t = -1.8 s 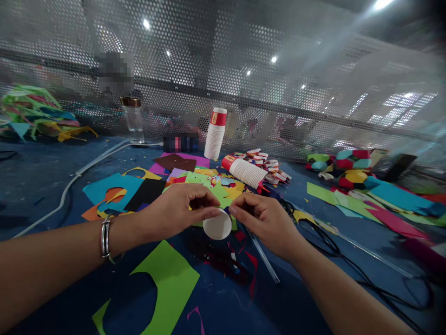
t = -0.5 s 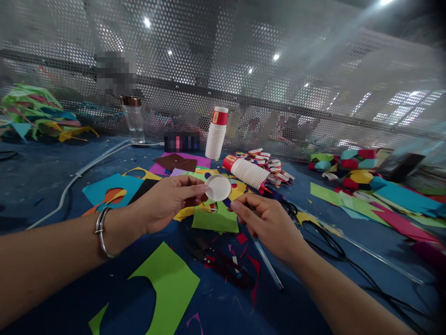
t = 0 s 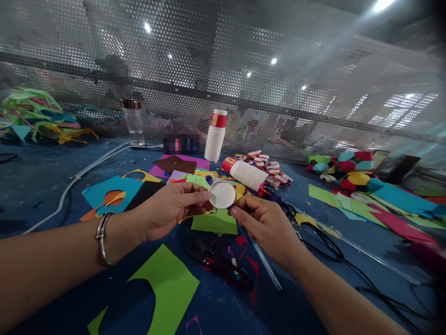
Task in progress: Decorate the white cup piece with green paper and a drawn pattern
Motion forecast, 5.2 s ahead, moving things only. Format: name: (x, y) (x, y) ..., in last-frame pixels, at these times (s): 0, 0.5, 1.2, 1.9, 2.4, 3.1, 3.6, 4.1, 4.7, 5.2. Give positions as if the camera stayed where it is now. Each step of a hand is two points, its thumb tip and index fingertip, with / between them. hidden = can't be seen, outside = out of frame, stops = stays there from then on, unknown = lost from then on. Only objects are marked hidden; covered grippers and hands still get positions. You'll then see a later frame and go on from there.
white round cup piece: (222, 195) (219, 189) (226, 193) (229, 189) (232, 188) (236, 185) (238, 185) (234, 187) (235, 185) (221, 192)
small green paper sheet: (215, 221) (215, 221) (215, 221) (215, 221) (215, 221) (215, 221) (211, 209) (199, 202) (203, 210) (207, 223)
left hand: (214, 193)/(212, 196) (214, 191)/(210, 194) (204, 182)/(198, 184) (192, 190)/(194, 188) (199, 191)/(201, 187) (207, 238)/(211, 217) (199, 214)/(198, 213) (180, 198)/(183, 198) (189, 204)/(186, 205) (212, 202)/(209, 184)
right hand: (230, 207)/(234, 219) (230, 207)/(234, 219) (233, 206)/(237, 218) (236, 203)/(239, 212) (240, 202)/(241, 210) (243, 199)/(246, 208) (245, 198)/(248, 207) (240, 201)/(243, 208) (242, 198)/(245, 208) (231, 209)/(233, 217)

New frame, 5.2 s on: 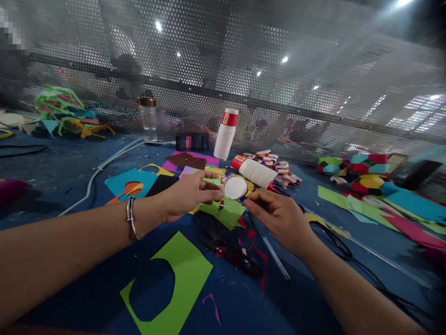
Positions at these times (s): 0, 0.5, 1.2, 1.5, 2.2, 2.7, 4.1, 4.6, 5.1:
white round cup piece: (235, 187) (229, 184) (225, 200) (225, 194) (221, 207) (217, 230) stops
red and black scissors: (231, 253) (231, 253) (231, 253) (231, 253) (248, 228) (246, 233) (233, 217) stops
clear pen with black grip: (272, 250) (272, 250) (272, 250) (272, 250) (272, 250) (272, 250) (256, 209) (245, 212) (247, 219)
left hand: (226, 195)/(223, 180) (223, 186)/(220, 184) (224, 193)/(223, 195) (222, 188)/(221, 191) (220, 200)/(217, 201) (216, 214)/(206, 220) (209, 229)/(218, 207) (208, 238)/(219, 215) (208, 240)/(220, 219)
right hand: (244, 202)/(245, 210) (242, 203)/(245, 214) (252, 223)/(253, 226) (238, 248)/(244, 253) (252, 229)/(257, 235) (263, 231)/(261, 234) (241, 203)/(234, 213) (233, 209)/(230, 218) (233, 216)/(230, 228)

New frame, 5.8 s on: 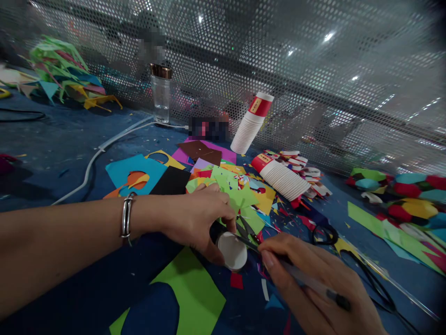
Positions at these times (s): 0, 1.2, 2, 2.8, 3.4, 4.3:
clear pen with black grip: (290, 271) (299, 258) (284, 245) (274, 244) (292, 251) (276, 242)
right hand: (270, 257)/(263, 265) (271, 242)/(265, 258) (261, 234)/(256, 249) (254, 232)/(248, 251) (266, 236)/(262, 252) (256, 230)/(247, 244)

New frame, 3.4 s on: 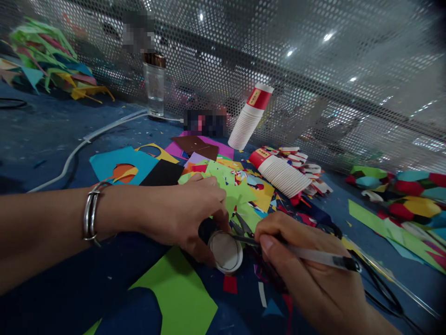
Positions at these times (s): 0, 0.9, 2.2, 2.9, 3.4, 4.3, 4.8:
clear pen with black grip: (293, 251) (274, 240) (279, 242) (278, 246) (287, 250) (292, 252) (294, 244)
left hand: (212, 268)/(225, 235) (214, 271)/(223, 240) (217, 273)/(224, 241) (214, 270)/(220, 246) (216, 269)/(221, 248) (217, 270)/(222, 247) (213, 268)/(226, 243)
right hand: (264, 233)/(258, 252) (252, 227)/(242, 243) (255, 226)/(246, 242) (256, 231)/(245, 246) (262, 231)/(252, 252) (264, 236)/(258, 260) (269, 229)/(264, 251)

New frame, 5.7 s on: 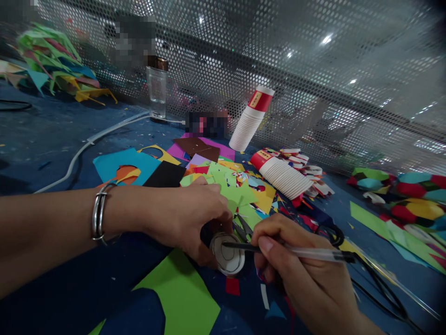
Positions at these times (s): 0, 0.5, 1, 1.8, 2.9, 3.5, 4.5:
clear pen with black grip: (287, 251) (291, 255) (296, 252) (297, 259) (302, 261) (297, 256) (303, 261)
right hand: (265, 233)/(254, 252) (267, 235)/(257, 259) (269, 233)/(258, 255) (271, 238)/(263, 265) (274, 242)/(267, 267) (270, 236)/(261, 257) (272, 242)/(266, 265)

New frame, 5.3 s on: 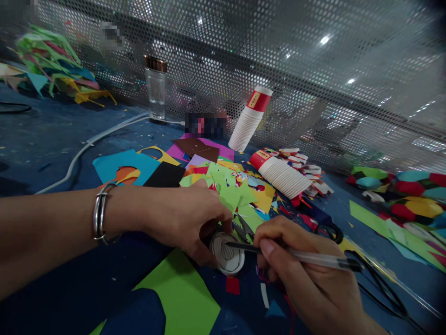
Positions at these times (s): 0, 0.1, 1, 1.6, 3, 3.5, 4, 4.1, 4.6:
clear pen with black grip: (293, 255) (294, 253) (295, 252) (291, 264) (298, 258) (299, 264) (300, 255) (301, 254) (295, 250)
right hand: (264, 236)/(256, 255) (265, 235)/(257, 254) (270, 234)/(261, 253) (264, 246)/(256, 264) (270, 239)/(260, 261) (267, 244)/(259, 267) (272, 239)/(263, 261) (273, 237)/(266, 259) (269, 230)/(258, 250)

